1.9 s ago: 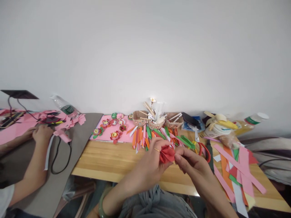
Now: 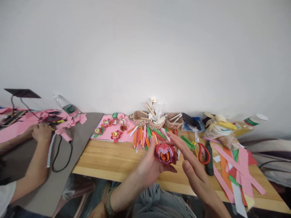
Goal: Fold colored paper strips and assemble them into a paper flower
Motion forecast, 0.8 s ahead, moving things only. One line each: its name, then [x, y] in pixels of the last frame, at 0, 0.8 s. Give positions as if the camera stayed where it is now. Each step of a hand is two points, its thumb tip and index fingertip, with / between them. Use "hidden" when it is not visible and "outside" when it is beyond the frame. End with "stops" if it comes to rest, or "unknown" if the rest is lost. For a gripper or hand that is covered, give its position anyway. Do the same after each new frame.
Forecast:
left hand: [154, 134]/[176, 148] [160, 140]/[172, 145]
right hand: [179, 164]/[169, 140] [161, 158]/[165, 142]

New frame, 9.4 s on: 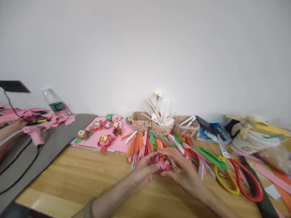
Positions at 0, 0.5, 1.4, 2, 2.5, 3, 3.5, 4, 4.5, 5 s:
red layered paper flower: [163, 163] [166, 169] [162, 163] [163, 167] [165, 165] [165, 163] [163, 163] [160, 161] stops
left hand: [160, 164]/[162, 154] [165, 172]/[166, 157] [166, 176]/[164, 151] [162, 168]/[165, 152] [164, 169]/[166, 151] [162, 163]/[165, 154] [166, 166]/[161, 155] [162, 161]/[159, 153] [162, 163]/[160, 150] [167, 171]/[162, 150]
right hand: [161, 173]/[158, 154] [163, 180]/[162, 159] [172, 169]/[170, 175] [174, 167]/[168, 168] [175, 166]/[169, 165] [177, 168]/[175, 168] [169, 167]/[172, 175] [169, 167]/[165, 163] [165, 169]/[167, 171] [165, 170]/[168, 170]

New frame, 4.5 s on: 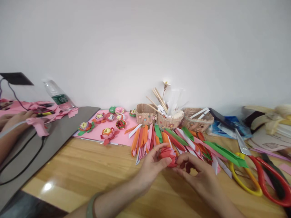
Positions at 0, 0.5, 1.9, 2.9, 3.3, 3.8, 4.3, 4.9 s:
left hand: [172, 158]/[168, 144] [178, 168]/[171, 144] [175, 161]/[169, 146] [177, 165]/[168, 149] [174, 163]/[165, 148] [177, 167]/[168, 150] [176, 165]/[166, 149] [176, 163]/[167, 150]

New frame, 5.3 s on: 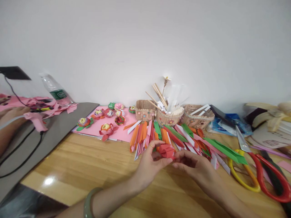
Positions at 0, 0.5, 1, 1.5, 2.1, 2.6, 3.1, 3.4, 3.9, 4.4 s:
left hand: [175, 158]/[166, 145] [176, 163]/[168, 144] [176, 161]/[169, 142] [175, 160]/[167, 143] [173, 158]/[166, 143] [175, 160]/[168, 144] [178, 164]/[170, 147] [174, 158]/[169, 143] [177, 162]/[170, 146] [171, 156]/[165, 138]
right hand: [171, 163]/[172, 161] [171, 163]/[174, 167] [171, 163]/[172, 165] [174, 160]/[173, 165] [173, 160]/[171, 161] [173, 160]/[173, 166] [171, 164]/[177, 169] [173, 159]/[173, 163] [170, 165]/[178, 170] [181, 154]/[179, 158]

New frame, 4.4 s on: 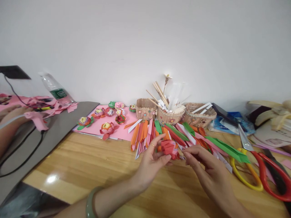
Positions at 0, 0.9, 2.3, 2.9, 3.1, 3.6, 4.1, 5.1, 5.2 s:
red layered paper flower: [169, 149] [168, 149] [175, 152] [174, 153] [173, 154] [170, 152] [172, 154] stops
left hand: [173, 155]/[166, 137] [172, 155]/[166, 138] [177, 163]/[173, 141] [178, 164]/[177, 145] [178, 163]/[176, 145] [175, 161]/[173, 143] [178, 164]/[175, 146] [176, 161]/[174, 146] [175, 162]/[174, 147]
right hand: [183, 153]/[181, 157] [186, 165]/[175, 154] [182, 157]/[181, 158] [182, 157]/[180, 163] [184, 160]/[179, 159] [179, 155]/[177, 160] [178, 156]/[180, 164] [180, 158]/[176, 162] [181, 160]/[176, 163]

